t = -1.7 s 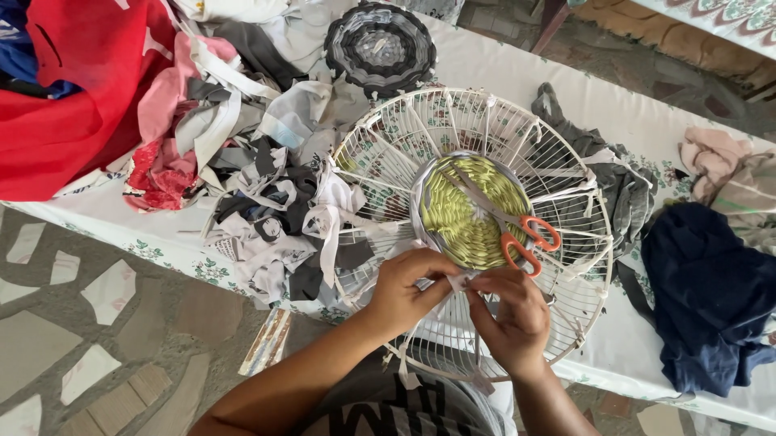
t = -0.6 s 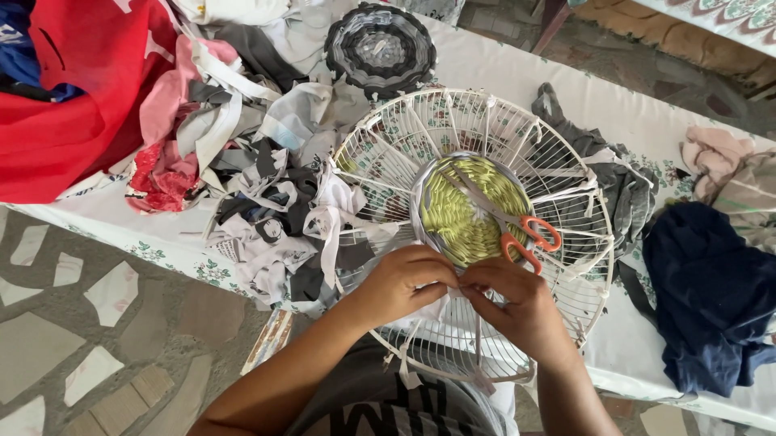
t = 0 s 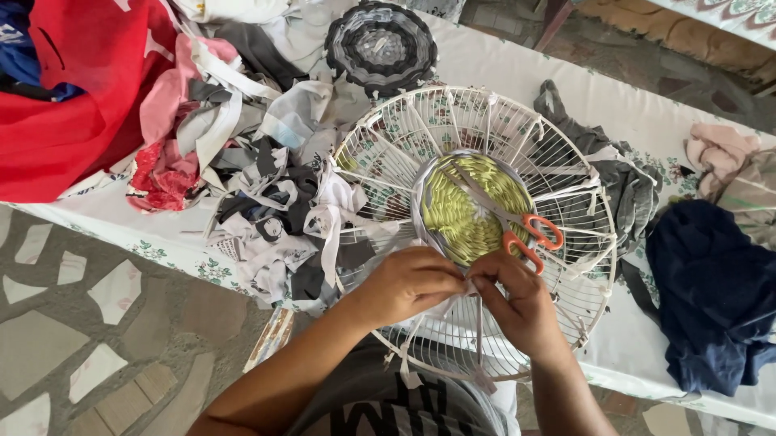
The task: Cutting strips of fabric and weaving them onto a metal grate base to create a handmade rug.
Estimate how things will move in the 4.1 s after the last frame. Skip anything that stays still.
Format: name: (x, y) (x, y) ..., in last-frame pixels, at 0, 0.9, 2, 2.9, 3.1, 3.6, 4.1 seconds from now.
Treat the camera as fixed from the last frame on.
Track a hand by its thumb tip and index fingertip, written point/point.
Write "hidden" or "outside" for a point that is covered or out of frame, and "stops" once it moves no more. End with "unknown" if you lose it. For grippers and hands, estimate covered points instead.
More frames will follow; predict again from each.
long white fabric strip: (468, 285) (452, 287) (456, 269) (448, 273) (448, 274) (457, 280) (474, 276)
left hand: (457, 284)/(459, 292) (455, 278)/(459, 269) (455, 280)/(452, 267) (446, 272)/(449, 260) (441, 272)/(449, 268) (446, 272)/(455, 280) (463, 285)/(469, 272)
right hand: (472, 280)/(464, 276) (462, 285)/(468, 269) (468, 273)/(472, 271) (453, 278)/(457, 276) (451, 282)/(453, 280) (464, 277)/(461, 270) (493, 266)/(481, 266)

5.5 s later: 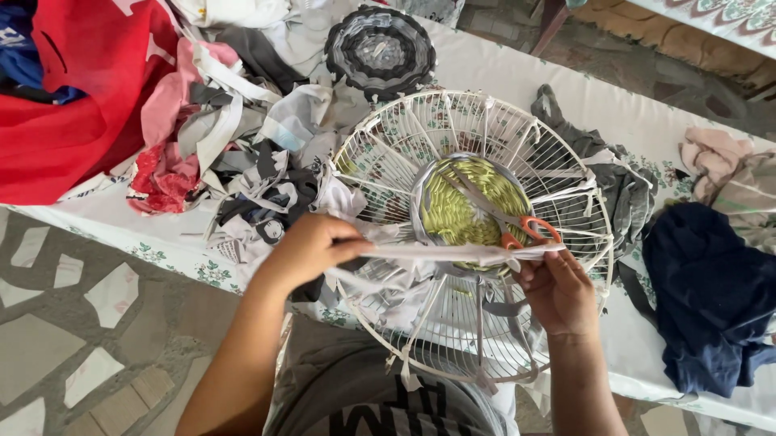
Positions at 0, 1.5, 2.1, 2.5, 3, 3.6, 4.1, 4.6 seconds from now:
long white fabric strip: (455, 253) (453, 253) (435, 232) (459, 239) (486, 257) (478, 259) stops
left hand: (369, 249)/(366, 250) (438, 244)/(442, 239) (318, 160)/(320, 170) (339, 167)/(364, 174) (466, 262)/(481, 244) (463, 264)/(475, 247) (462, 257)/(467, 248) (460, 263)/(469, 255)
right hand: (552, 254)/(540, 250) (487, 264)/(477, 257) (533, 247)/(522, 254) (528, 243)/(518, 240) (496, 247)/(498, 253) (492, 251)/(491, 255) (495, 248)/(494, 250) (479, 261)/(476, 255)

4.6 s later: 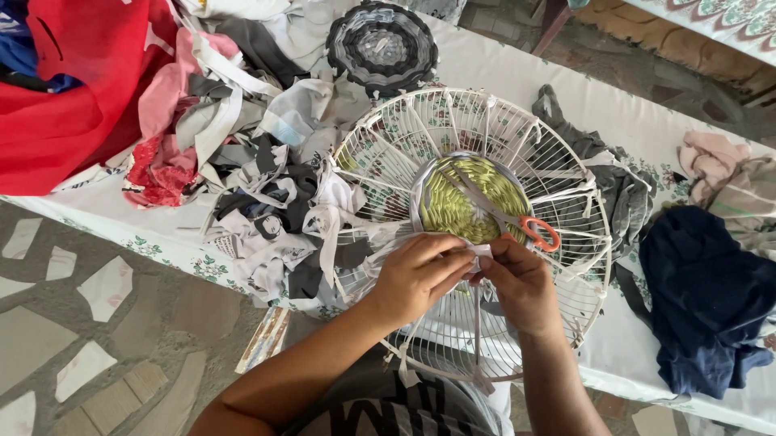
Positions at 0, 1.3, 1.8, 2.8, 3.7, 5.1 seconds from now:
long white fabric strip: (478, 253) (467, 268) (460, 269) (459, 272) (460, 268) (434, 277)
left hand: (463, 262)/(472, 255) (461, 274)/(463, 260) (452, 262)/(461, 267) (450, 268)/(459, 272) (452, 290)/(450, 285) (429, 255)/(423, 267)
right hand: (481, 260)/(477, 254) (470, 271)/(472, 266) (470, 285)/(465, 277) (463, 282)/(469, 272) (470, 288)/(477, 272) (640, 249)/(642, 248)

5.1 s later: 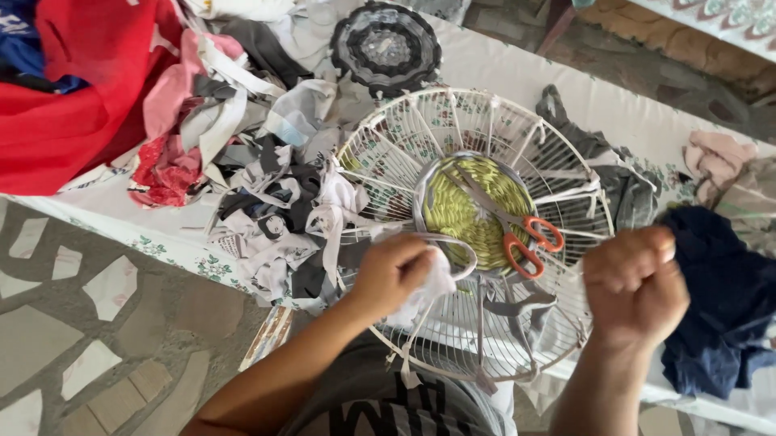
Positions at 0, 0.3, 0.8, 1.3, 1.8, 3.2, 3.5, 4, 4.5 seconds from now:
long white fabric strip: (436, 276) (446, 278) (480, 276) (467, 269) (455, 279) (464, 273) (472, 270) stops
left hand: (432, 254)/(426, 266) (439, 260)/(432, 278) (463, 266)/(457, 280) (463, 270)/(447, 276) (459, 259)/(432, 279) (442, 265)/(435, 277) (432, 258)/(431, 268) (453, 261)/(441, 281) (470, 268)/(456, 286)
right hand: (644, 249)/(647, 247) (466, 281)/(477, 274) (506, 265)/(497, 279) (474, 284)/(470, 293) (461, 301)/(461, 293) (517, 289)/(506, 292) (580, 256)/(563, 250) (508, 285)/(501, 287) (468, 290)/(480, 283)

